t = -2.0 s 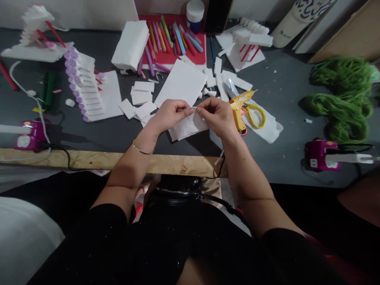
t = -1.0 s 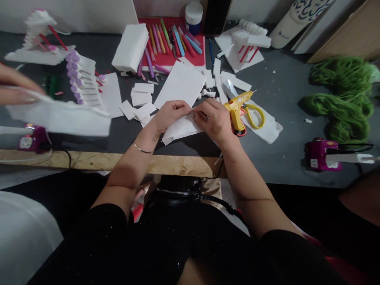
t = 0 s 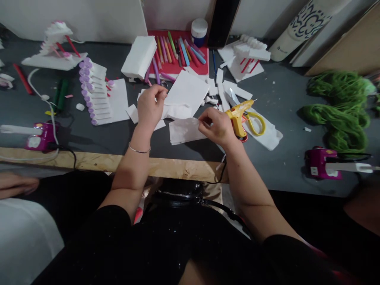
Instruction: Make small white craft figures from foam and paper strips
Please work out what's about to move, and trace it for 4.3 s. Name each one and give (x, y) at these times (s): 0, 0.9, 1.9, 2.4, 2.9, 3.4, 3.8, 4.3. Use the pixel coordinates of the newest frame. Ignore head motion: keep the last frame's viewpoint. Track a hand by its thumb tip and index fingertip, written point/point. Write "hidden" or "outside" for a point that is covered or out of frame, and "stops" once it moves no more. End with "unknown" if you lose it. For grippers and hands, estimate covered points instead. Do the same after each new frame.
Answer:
folded white tissue sheet: (189, 131) (190, 135) (193, 133) (197, 127) (196, 135) (197, 132) stops
thin white tissue strip: (173, 111) (173, 111) (173, 111) (173, 111) (171, 108) (175, 100) (202, 120) (198, 121)
left hand: (169, 94)/(171, 97) (208, 120)/(201, 120) (202, 120)/(195, 124) (195, 123)/(182, 127) (168, 100)/(171, 101) (165, 99)/(167, 100) (194, 112)/(193, 114) (192, 112)/(189, 115)
right hand: (201, 125)/(201, 126) (198, 122)/(201, 122) (198, 116)/(202, 120) (207, 110)/(209, 115) (202, 120)/(202, 122) (200, 113)/(201, 109) (206, 105)/(204, 101) (206, 107)/(206, 110)

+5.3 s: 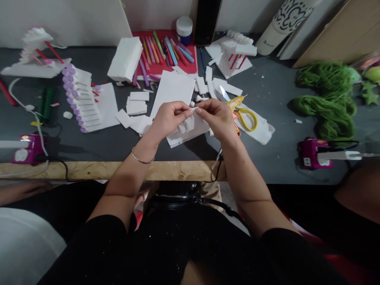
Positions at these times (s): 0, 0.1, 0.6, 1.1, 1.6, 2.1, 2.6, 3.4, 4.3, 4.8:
left hand: (195, 111)/(193, 115) (195, 112)/(194, 114) (193, 109)/(194, 113) (195, 104)/(193, 109) (197, 108)/(194, 114) (199, 111)/(194, 118) (197, 108)/(195, 113) (197, 109)/(193, 116) (197, 111)/(193, 117) (194, 106)/(191, 111)
right hand: (193, 108)/(194, 109) (194, 109)/(194, 112) (196, 109)/(193, 112) (194, 111)/(187, 109) (194, 111)/(193, 112) (196, 112)/(198, 116) (194, 111)/(192, 115) (195, 111)/(192, 113) (195, 111)/(198, 118) (195, 112)/(189, 112)

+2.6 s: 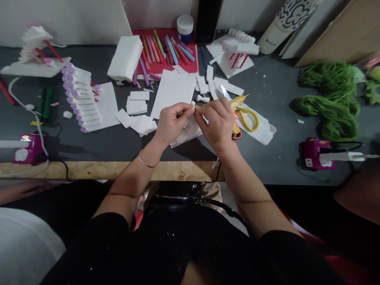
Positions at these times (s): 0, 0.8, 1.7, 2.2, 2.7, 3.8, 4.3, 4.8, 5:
left hand: (198, 108)/(196, 113) (198, 109)/(194, 116) (198, 111)/(194, 117) (194, 106)/(191, 111) (199, 110)/(192, 116) (194, 106)/(191, 111) (191, 102)/(187, 109) (197, 108)/(193, 111) (197, 108)/(193, 113)
right hand: (194, 111)/(192, 115) (195, 111)/(193, 113) (196, 111)/(198, 118) (196, 112)/(189, 112) (195, 111)/(194, 113) (195, 111)/(193, 108) (200, 120)/(198, 116) (193, 111)/(195, 112) (196, 109)/(197, 110)

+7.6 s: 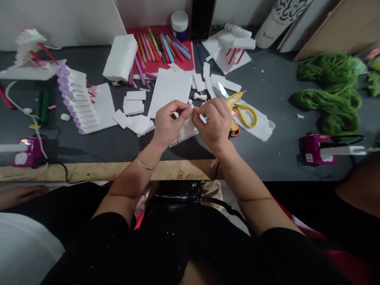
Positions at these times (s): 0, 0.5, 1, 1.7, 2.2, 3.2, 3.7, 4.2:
thin white tissue strip: (189, 120) (190, 116) (191, 116) (185, 114) (190, 114) (192, 114) (190, 121) (189, 112)
right hand: (194, 108)/(195, 117) (189, 109)/(190, 111) (193, 109)/(195, 113) (189, 113)/(187, 111) (189, 110)/(191, 111) (193, 108)/(195, 112) (194, 110)/(194, 116) (189, 109)/(189, 106)

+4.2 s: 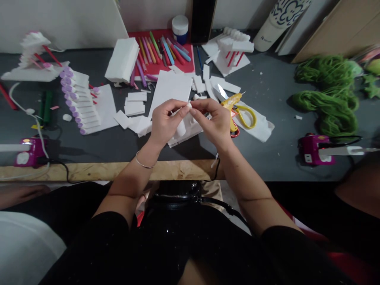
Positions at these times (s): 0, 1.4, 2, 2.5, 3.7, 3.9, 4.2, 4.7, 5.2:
right hand: (190, 110)/(189, 107) (192, 110)/(188, 115) (190, 111)/(193, 112) (193, 107)/(196, 112) (193, 107)/(195, 112) (195, 107)/(197, 112) (196, 108)/(197, 114) (191, 112)/(189, 111) (191, 108)/(193, 111)

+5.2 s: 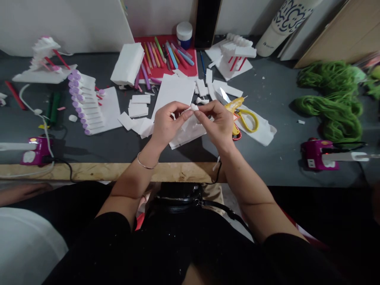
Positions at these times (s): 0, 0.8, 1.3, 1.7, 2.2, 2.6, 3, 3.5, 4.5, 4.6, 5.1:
thin white tissue strip: (194, 109) (195, 112) (190, 107) (194, 108) (195, 109) (196, 110) (191, 107) (194, 109) (186, 103) (186, 101) (193, 112)
left hand: (197, 111)/(191, 114) (198, 112)/(193, 117) (192, 108)/(188, 107) (195, 110)/(191, 110) (196, 112)/(190, 115) (199, 113)/(194, 115) (192, 106)/(189, 105) (197, 110)/(191, 115) (187, 105)/(187, 107) (188, 107)/(187, 107) (196, 114)/(188, 121)
right hand: (194, 111)/(196, 114) (196, 114)/(198, 119) (195, 115)/(190, 106) (194, 112)/(196, 114) (194, 112)/(199, 117) (198, 112)/(196, 116) (193, 114)/(190, 104) (194, 112)/(196, 116) (195, 120)/(181, 108) (194, 121)/(182, 107) (191, 116)/(190, 108)

